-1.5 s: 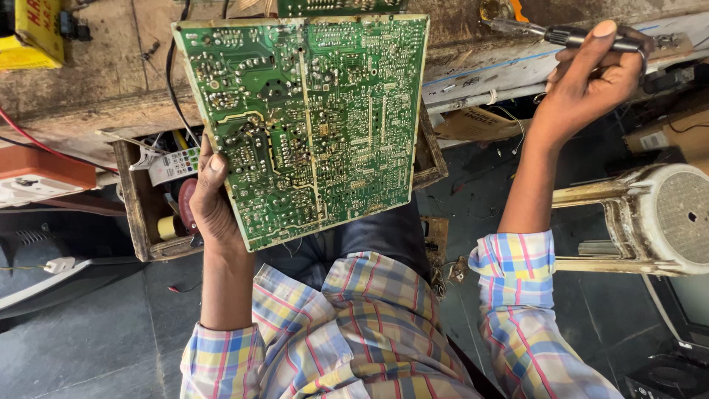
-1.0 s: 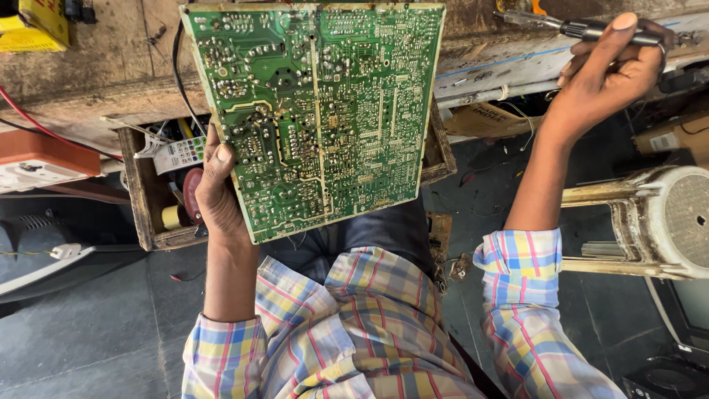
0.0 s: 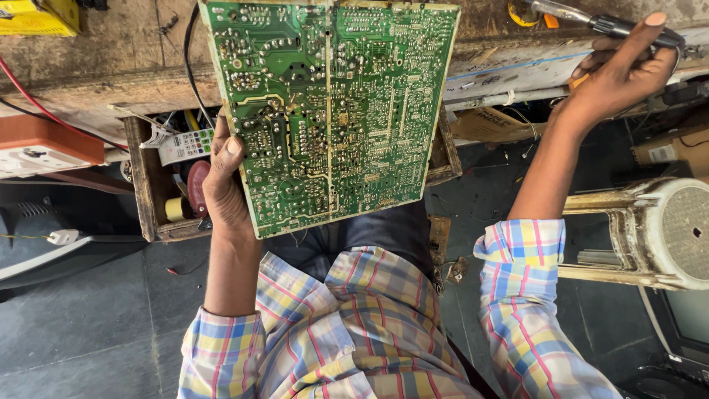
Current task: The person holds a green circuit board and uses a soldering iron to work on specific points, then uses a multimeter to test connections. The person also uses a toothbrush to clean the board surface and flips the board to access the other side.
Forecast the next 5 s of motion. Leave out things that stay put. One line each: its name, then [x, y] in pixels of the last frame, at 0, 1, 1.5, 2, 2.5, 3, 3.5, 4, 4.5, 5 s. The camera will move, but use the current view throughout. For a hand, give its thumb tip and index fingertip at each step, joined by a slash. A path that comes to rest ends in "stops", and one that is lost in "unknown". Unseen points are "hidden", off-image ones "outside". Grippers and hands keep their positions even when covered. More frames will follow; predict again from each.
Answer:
large green circuit board: [332, 116] [312, 120] [302, 118] [302, 119] [302, 117] [301, 118] [303, 115] [303, 115] [304, 115] [309, 113]
black-handled soldering iron: [604, 24] [418, 114] [379, 112] [380, 112] [378, 112] [375, 114] [374, 113] [373, 115] stops
right hand: [655, 31]/[627, 47] [479, 116]/[464, 116] [435, 114]/[429, 116] [437, 120]/[435, 117] [435, 116]/[432, 118] [431, 118]/[428, 118] [431, 122]/[429, 120] [428, 122]/[429, 118] [429, 122]/[425, 118] [426, 126]/[421, 119]

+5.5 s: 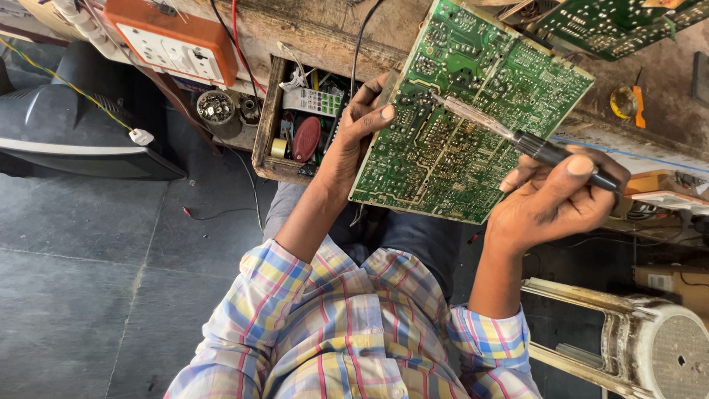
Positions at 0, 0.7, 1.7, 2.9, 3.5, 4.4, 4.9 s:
large green circuit board: [462, 116] [462, 114] [462, 118] [441, 129] [423, 133] [423, 133] [465, 134]
black-handled soldering iron: [525, 142] [519, 142] [524, 145] [649, 179] outside outside hidden
small orange-handled metal scraper: [639, 102] [639, 102] [639, 102] [639, 102] [639, 102] [657, 118] [579, 157]
left hand: [389, 112]/[397, 76] [389, 114]/[396, 76] [392, 114]/[398, 77] [401, 109]/[408, 75] [402, 115]/[413, 87] [397, 117]/[410, 84] [405, 117]/[415, 83]
right hand: [584, 167]/[563, 165] [575, 167]/[561, 163] [581, 171]/[566, 166] [688, 210]/[658, 197] outside [677, 143]/[675, 126] [639, 120]/[652, 116]

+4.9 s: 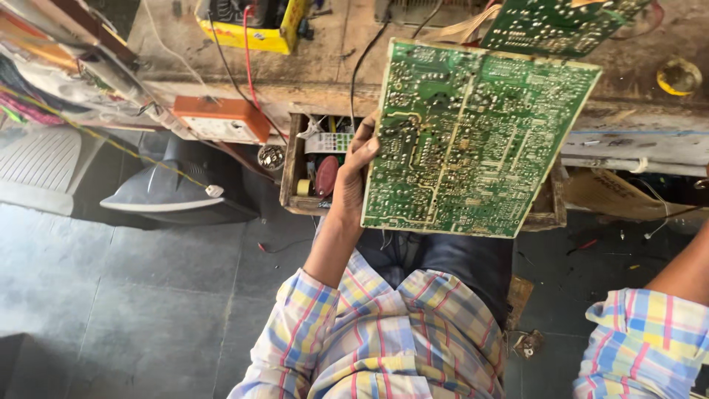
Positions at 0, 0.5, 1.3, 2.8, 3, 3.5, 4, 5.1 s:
large green circuit board: [470, 142] [470, 131] [457, 171] hidden [519, 74] stops
small orange-handled metal scraper: [594, 147] [477, 215] [252, 250] [248, 240] [249, 228] [402, 247] [635, 198] [470, 151]
left hand: [375, 144]/[389, 110] [372, 139]/[385, 103] [365, 159]/[370, 144] [265, 235]/[257, 225] [262, 237]/[248, 224] [401, 312]/[401, 261] [455, 243]/[457, 195] [393, 150]/[377, 118]
right hand: [665, 93]/[680, 86] [521, 162]/[520, 157] [350, 267]/[344, 255] [350, 242]/[352, 238] [346, 252]/[343, 246] [402, 252]/[401, 225] [617, 181]/[620, 177] [473, 159]/[477, 144]

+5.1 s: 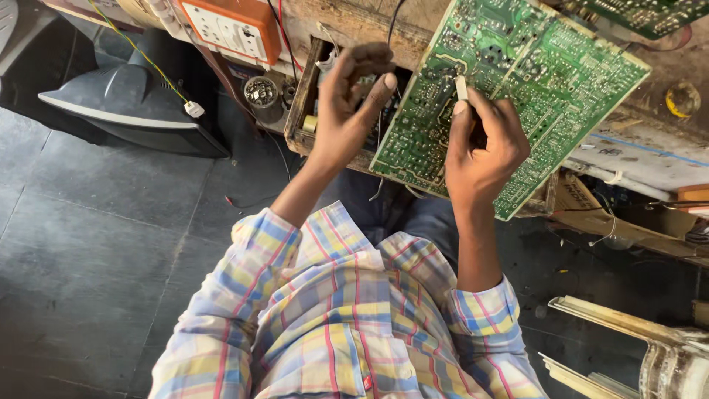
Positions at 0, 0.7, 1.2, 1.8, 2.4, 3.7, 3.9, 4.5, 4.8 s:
small orange-handled metal scraper: [463, 98] [459, 92] [482, 108] [508, 54] [507, 64] stops
left hand: [397, 77]/[388, 43] [417, 89]/[426, 59] stops
right hand: [464, 105]/[470, 90] [467, 93]/[472, 76] [468, 85]/[473, 73] [492, 63]/[472, 57] [490, 68]/[474, 62] stops

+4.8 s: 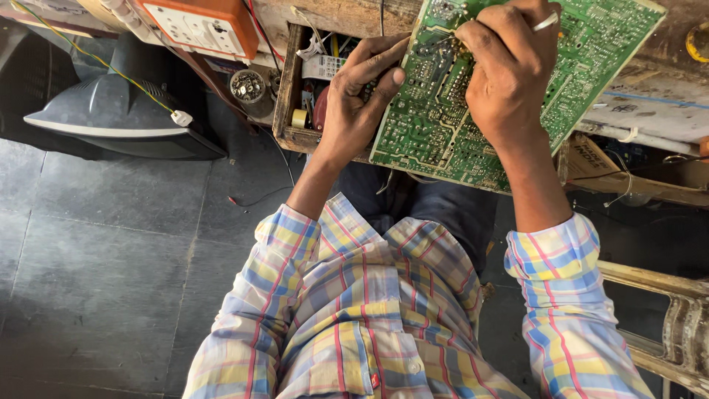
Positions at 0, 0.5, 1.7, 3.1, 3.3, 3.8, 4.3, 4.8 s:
large green circuit board: [505, 73] [509, 71] [510, 73] [522, 71] stops
small orange-handled metal scraper: [500, 32] [502, 31] [508, 35] [493, 64] [490, 65] [496, 66] stops
left hand: [405, 73]/[410, 38] [406, 72]/[411, 38] [406, 75]/[411, 40] [413, 73]/[420, 37] stops
right hand: [478, 40]/[467, 36] [477, 37]/[467, 32] [482, 41]/[474, 34] [454, 62]/[460, 53] [454, 61]/[462, 52] [457, 60]/[465, 52] stops

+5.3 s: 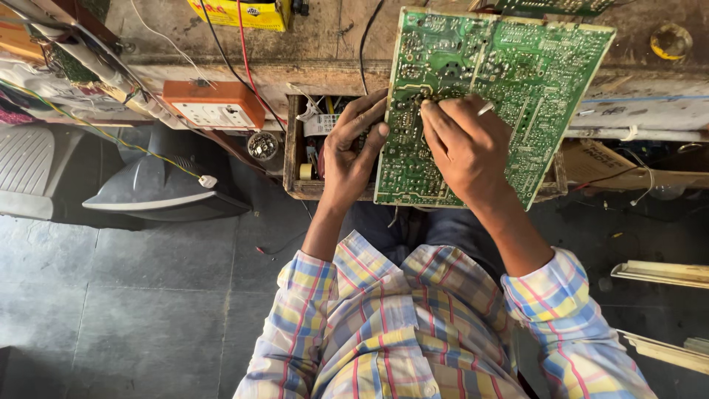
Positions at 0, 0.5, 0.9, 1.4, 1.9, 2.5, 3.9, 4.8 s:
small orange-handled metal scraper: [459, 106] [458, 105] [464, 98] [460, 100] [462, 97] [461, 104] [456, 101] [457, 65]
right hand: [427, 107]/[431, 102] [426, 108]/[428, 101] [426, 108]/[430, 103] [425, 109]/[428, 106] [427, 108]/[430, 102] [427, 108]/[429, 103] [425, 106]/[427, 101] [442, 84]/[423, 90]

